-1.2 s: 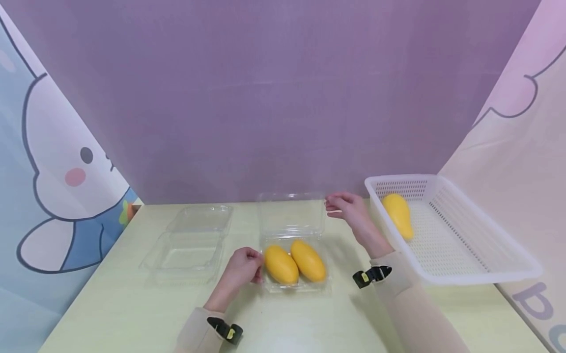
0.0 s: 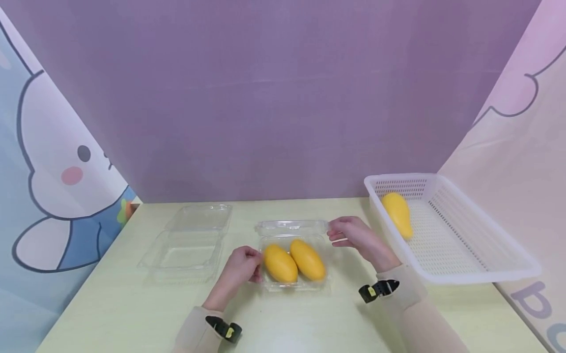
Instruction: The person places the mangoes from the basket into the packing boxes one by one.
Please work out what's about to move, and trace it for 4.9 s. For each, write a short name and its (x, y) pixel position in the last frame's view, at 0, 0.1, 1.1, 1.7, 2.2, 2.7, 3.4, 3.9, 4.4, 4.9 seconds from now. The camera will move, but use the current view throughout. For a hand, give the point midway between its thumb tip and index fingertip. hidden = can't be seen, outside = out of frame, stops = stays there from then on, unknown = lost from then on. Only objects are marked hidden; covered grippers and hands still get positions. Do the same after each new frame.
right hand: (327, 227) (328, 230) (326, 248) (324, 249) (322, 246) (322, 247) (324, 250) (331, 275) (330, 285) (330, 280)

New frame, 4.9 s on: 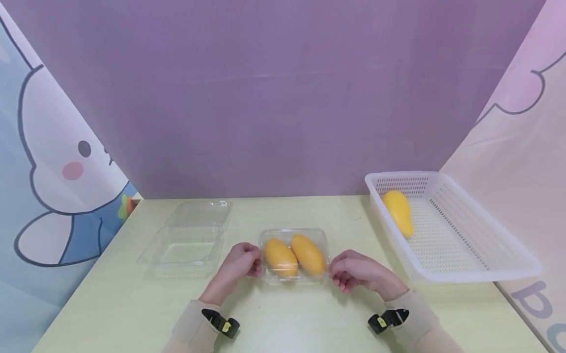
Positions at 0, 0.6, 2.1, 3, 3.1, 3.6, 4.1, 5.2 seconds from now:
clear plastic box with two small mangoes: (294, 256) (294, 256) (305, 243) (317, 232) (318, 232) (321, 227) (323, 222) hidden
left hand: (258, 255) (260, 268) (276, 255) (251, 241) (246, 238) (203, 223) (166, 222) unknown
right hand: (329, 278) (329, 278) (300, 244) (314, 233) (315, 232) (318, 227) (320, 221) unknown

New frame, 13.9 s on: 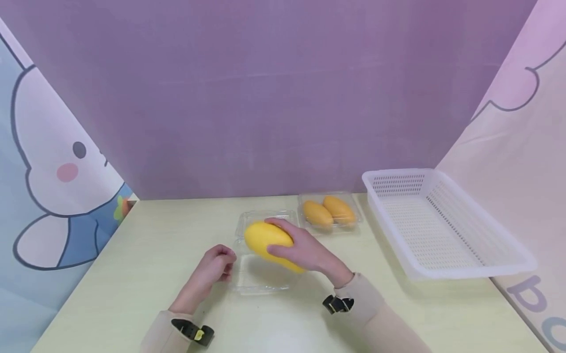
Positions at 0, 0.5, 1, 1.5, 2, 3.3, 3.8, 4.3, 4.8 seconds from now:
large yellow mango: (274, 244) (266, 256) (264, 262) (264, 264) stops
right hand: (264, 235) (254, 250) (249, 259) (251, 261) (251, 267) (293, 239) (292, 235) (294, 230) (296, 222)

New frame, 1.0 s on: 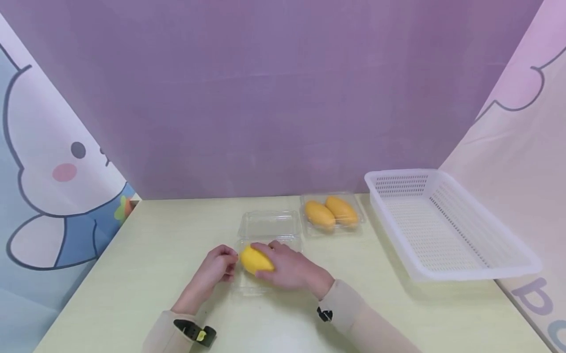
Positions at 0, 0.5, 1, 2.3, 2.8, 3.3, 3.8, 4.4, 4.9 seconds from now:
right hand: (251, 259) (252, 261) (253, 268) (295, 239) (294, 236) (296, 230) (298, 222) (300, 212) (303, 210)

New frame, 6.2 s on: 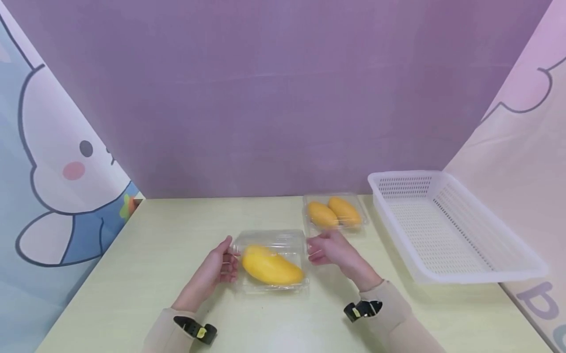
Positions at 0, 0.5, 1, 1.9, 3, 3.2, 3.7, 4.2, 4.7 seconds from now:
clear plastic clamshell box: (272, 262) (273, 262) (273, 263) (273, 263) (272, 261) (273, 260) (272, 254) (271, 248) (271, 245)
large yellow mango: (271, 267) (271, 267) (271, 267) (271, 265) (270, 265) (270, 263) (270, 257) (270, 250) (269, 247)
right hand: (306, 244) (304, 252) (304, 255) (307, 271) (303, 285) (303, 284) (302, 278) (301, 267) (299, 263)

